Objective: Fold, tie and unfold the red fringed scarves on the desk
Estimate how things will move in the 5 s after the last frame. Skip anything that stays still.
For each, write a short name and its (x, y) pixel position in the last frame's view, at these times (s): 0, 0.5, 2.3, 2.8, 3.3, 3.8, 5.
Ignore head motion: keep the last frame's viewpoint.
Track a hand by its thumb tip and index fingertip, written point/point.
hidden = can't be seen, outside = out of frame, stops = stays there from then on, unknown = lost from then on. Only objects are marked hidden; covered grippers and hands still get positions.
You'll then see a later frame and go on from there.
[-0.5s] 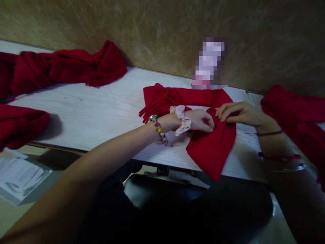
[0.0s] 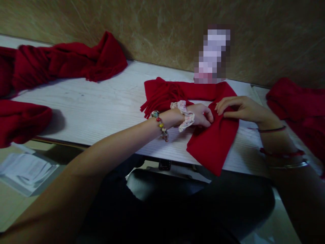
red fringed scarf: (216, 119) (216, 114) (207, 116) (210, 114) (208, 114) (209, 115) (207, 104)
left hand: (207, 125)/(211, 125) (202, 142)/(205, 137) unknown
right hand: (220, 117)/(218, 117) (213, 124)/(206, 119) (205, 114)/(199, 114) (210, 139)/(200, 138) (215, 126)/(203, 123) (215, 128)/(205, 126) (197, 128)/(194, 128)

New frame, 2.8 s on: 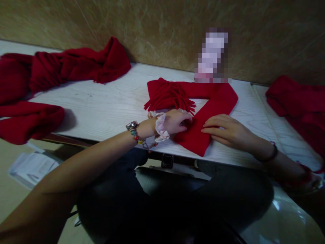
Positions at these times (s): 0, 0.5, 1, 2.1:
red fringed scarf: (209, 110) (208, 111) (208, 112) (207, 102)
left hand: (185, 128)/(190, 125) (200, 125)/(195, 111) (193, 117)/(195, 106) (168, 114)/(179, 94)
right hand: (210, 135)/(200, 133) (215, 121)/(203, 120) (214, 124)/(205, 123) (197, 124)/(195, 125)

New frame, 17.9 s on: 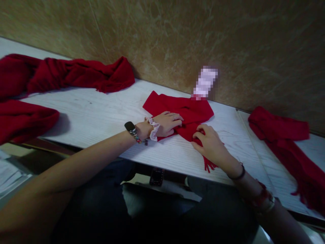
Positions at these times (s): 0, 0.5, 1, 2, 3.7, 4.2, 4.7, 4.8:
red fringed scarf: (187, 121) (187, 121) (187, 122) (183, 128) (183, 126) (180, 128) stops
left hand: (173, 129)/(179, 127) (174, 128)/(180, 126) (174, 128)/(181, 127) (174, 145)/(183, 140) (168, 105)/(167, 100) (162, 104)/(160, 102) (157, 104)/(158, 93) (155, 100)/(158, 89)
right hand: (192, 142)/(192, 140) (197, 142)/(197, 141) (213, 141)/(212, 142) (199, 119)/(195, 111) (185, 136)/(184, 125) (203, 108)/(206, 101) (209, 114)/(209, 108) (210, 110)/(213, 102)

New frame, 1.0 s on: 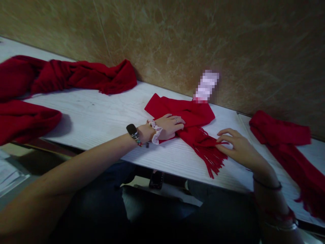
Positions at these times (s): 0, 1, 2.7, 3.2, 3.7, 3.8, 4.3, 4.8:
red fringed scarf: (188, 125) (184, 130) (184, 129) (181, 130) stops
left hand: (175, 131)/(182, 130) (175, 148)/(185, 142) (170, 108)/(169, 103) (164, 107)/(162, 105) (159, 106)/(160, 95) (157, 103)/(160, 92) (169, 124)/(175, 118) (166, 122)/(174, 119)
right hand: (214, 145)/(213, 146) (200, 122)/(196, 114) (186, 140)/(186, 128) (204, 111)/(208, 104) (210, 117)/(210, 111) (212, 114)/(215, 106) (191, 133)/(181, 129) (193, 134)/(183, 126)

